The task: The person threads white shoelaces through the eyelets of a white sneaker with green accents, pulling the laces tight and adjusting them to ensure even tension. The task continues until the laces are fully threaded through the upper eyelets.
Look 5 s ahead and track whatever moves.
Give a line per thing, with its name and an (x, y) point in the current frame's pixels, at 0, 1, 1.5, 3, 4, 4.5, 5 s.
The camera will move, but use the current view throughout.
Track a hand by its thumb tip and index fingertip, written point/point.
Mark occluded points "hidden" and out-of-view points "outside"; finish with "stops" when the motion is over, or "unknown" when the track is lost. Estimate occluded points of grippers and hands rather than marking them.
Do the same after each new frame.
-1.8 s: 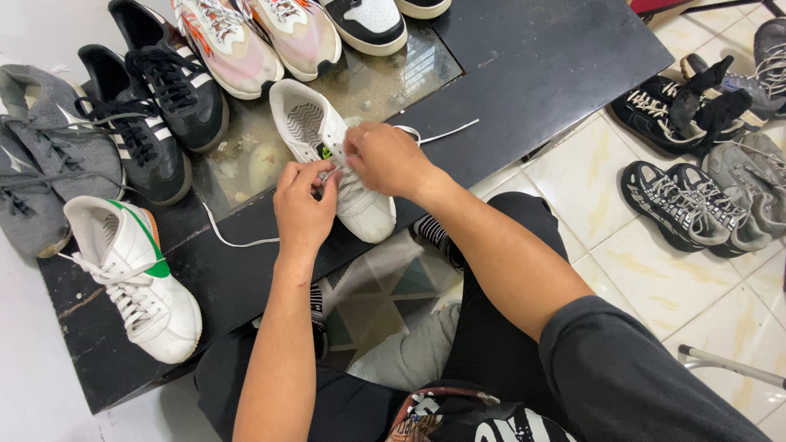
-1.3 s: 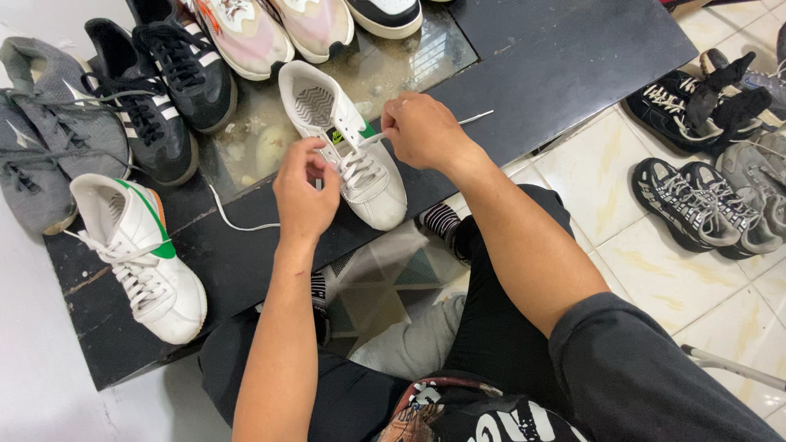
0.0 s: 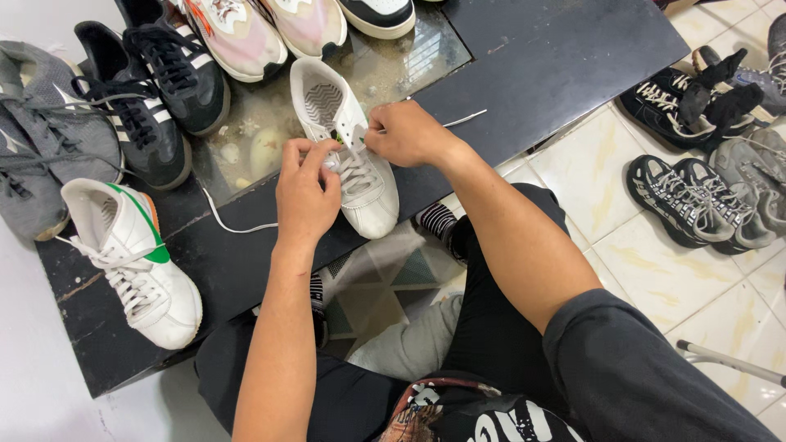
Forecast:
white shoelace: (352, 161) (351, 154) (345, 157) (348, 156) (373, 166) (365, 170) (353, 168)
left hand: (331, 172)/(339, 146) (342, 154)/(341, 144) (321, 146)/(326, 141) (339, 162)/(333, 159) (383, 200)/(382, 199) (347, 167)/(345, 153) (331, 154)/(317, 167)
right hand: (368, 137)/(377, 139) (349, 107)/(356, 101) (366, 135)/(364, 95) (342, 131)/(332, 123) (373, 82)/(362, 82) (371, 82)/(362, 72) (344, 114)/(334, 117)

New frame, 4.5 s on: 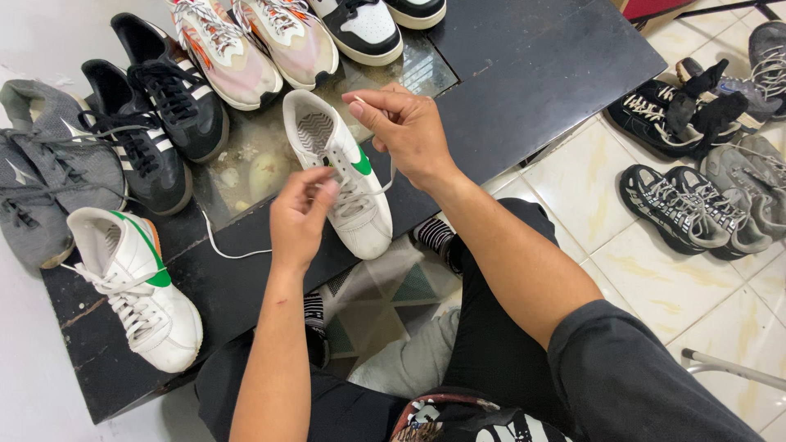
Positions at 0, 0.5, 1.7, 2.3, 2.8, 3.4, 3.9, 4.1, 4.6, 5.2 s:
white shoelace: (352, 190) (342, 188) (325, 186) (325, 190) (327, 186) (325, 186) (333, 192) (329, 196) (335, 187) (322, 175)
left hand: (336, 188)/(334, 175) (322, 176)/(308, 189) (309, 177)/(310, 181) (309, 177)/(319, 179) (316, 178)/(313, 178) (316, 174)/(315, 177) (307, 182)/(308, 185) (286, 184)/(293, 185) (301, 187)/(291, 180) (204, 193)/(205, 191)
right hand: (355, 109)/(346, 100) (330, 139)/(323, 142) (329, 182)/(322, 175) (335, 173)/(332, 169) (330, 175)/(328, 169) (330, 177)/(325, 171) (342, 176)/(331, 167) (344, 174)/(335, 167) (351, 160)/(340, 157) (363, 165)/(336, 166)

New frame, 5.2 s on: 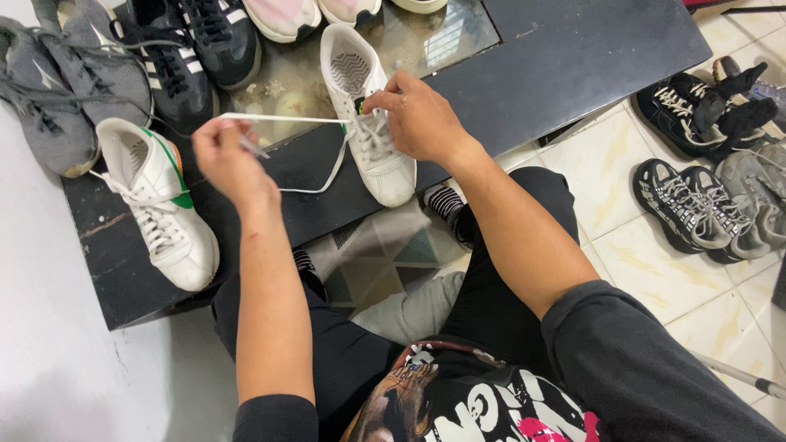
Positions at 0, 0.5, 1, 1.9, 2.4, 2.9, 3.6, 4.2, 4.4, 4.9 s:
white shoelace: (349, 123) (351, 124) (353, 123) (359, 137) (357, 140) (358, 140) (362, 138) (352, 135) (354, 132) (350, 140)
left hand: (227, 122)/(228, 121) (338, 131)/(330, 115) (308, 120)/(307, 122) (346, 134)/(341, 124) (346, 129)/(340, 125) (350, 126)/(347, 127) (347, 126)/(339, 121) (321, 130)/(324, 114) (319, 126)/(317, 109) (336, 124)/(332, 119)
right hand: (396, 116)/(368, 113) (368, 134)/(365, 114) (374, 127)/(370, 117) (366, 128)/(366, 121) (362, 132)/(360, 122) (364, 128)/(362, 117) (369, 129)/(369, 121) (379, 104)/(366, 92) (393, 84)/(380, 75) (353, 129)/(350, 115)

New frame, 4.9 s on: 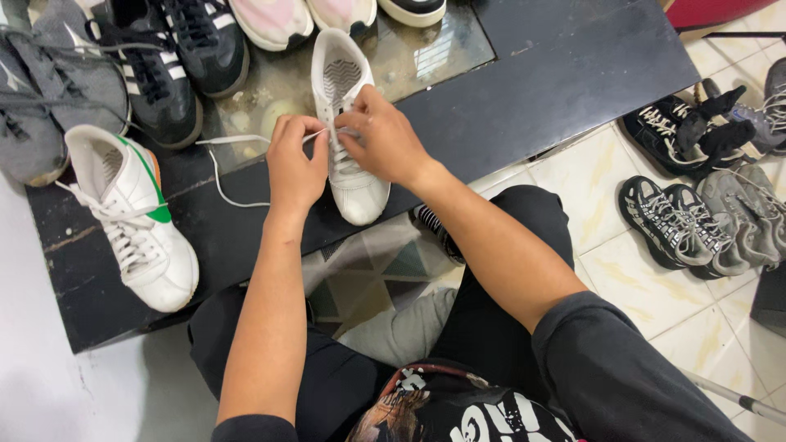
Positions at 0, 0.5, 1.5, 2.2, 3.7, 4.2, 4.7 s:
white shoelace: (338, 150) (340, 151) (329, 154) (334, 150) (351, 146) (345, 146) (353, 153)
left hand: (324, 133)/(319, 128) (330, 137)/(326, 128) (323, 131)/(317, 133) (323, 143)/(317, 144) (351, 157)/(337, 150) (341, 149)/(331, 148) (360, 170)/(357, 164)
right hand: (342, 139)/(338, 124) (353, 130)/(352, 122) (338, 129)/(349, 123) (352, 139)/(355, 134) (368, 124)/(355, 111) (360, 147)/(354, 131) (360, 149)/(349, 139)

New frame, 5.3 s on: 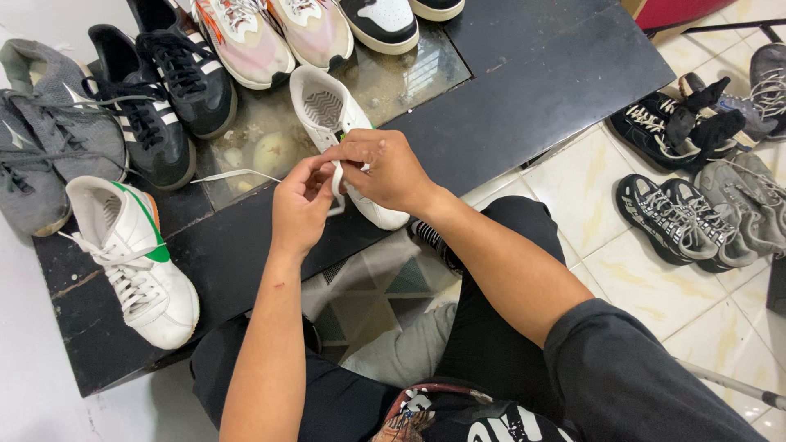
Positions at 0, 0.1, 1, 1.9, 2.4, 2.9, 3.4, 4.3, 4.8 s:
white shoelace: (338, 179) (333, 180) (356, 166) (330, 171) (347, 162) (341, 155) (356, 171) (345, 174) (346, 173)
left hand: (337, 176)/(339, 159) (338, 174)/(339, 168) (346, 186)/(334, 158) (323, 180)/(307, 150) (328, 161)/(327, 149) (340, 148)/(339, 139) (350, 157)/(353, 150) (332, 160)/(334, 149) (337, 158)/(333, 148)
right hand: (342, 169)/(323, 157) (336, 167)/(322, 158) (374, 104)/(375, 106) (327, 159)/(331, 157) (362, 112)/(364, 110) (349, 146)/(361, 127) (357, 134)/(363, 130) (361, 144)/(357, 140) (353, 146)/(357, 141)

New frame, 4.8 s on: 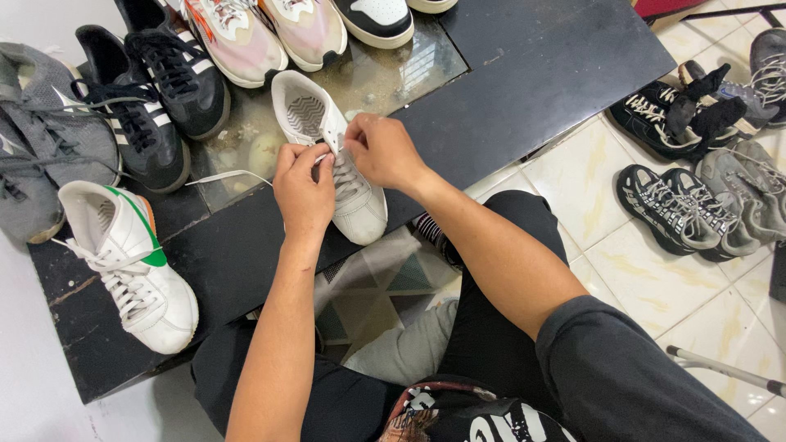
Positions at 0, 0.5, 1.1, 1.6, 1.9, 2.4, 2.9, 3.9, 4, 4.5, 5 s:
white shoelace: (341, 172) (348, 152) (340, 170) (348, 152) (343, 172) (342, 169) (344, 163) (341, 179) stops
left hand: (331, 157)/(327, 147) (329, 156)/(326, 146) (329, 156)/(325, 145) (328, 157)/(325, 147) (328, 158)/(324, 148) (328, 158)/(326, 149) (330, 161)/(328, 150) (322, 152)/(294, 124) (319, 155)/(291, 128) (324, 160)/(317, 141) (327, 166)/(326, 163)
right hand: (348, 144)/(352, 139) (427, 78)/(429, 79) (340, 152)/(342, 141) (415, 96)/(418, 93) (357, 145)/(358, 120) (348, 151)/(354, 148) (389, 134)/(384, 128) (323, 147)/(352, 139) (321, 144)/(350, 137) (344, 152)/(350, 145) (343, 153)/(350, 150)

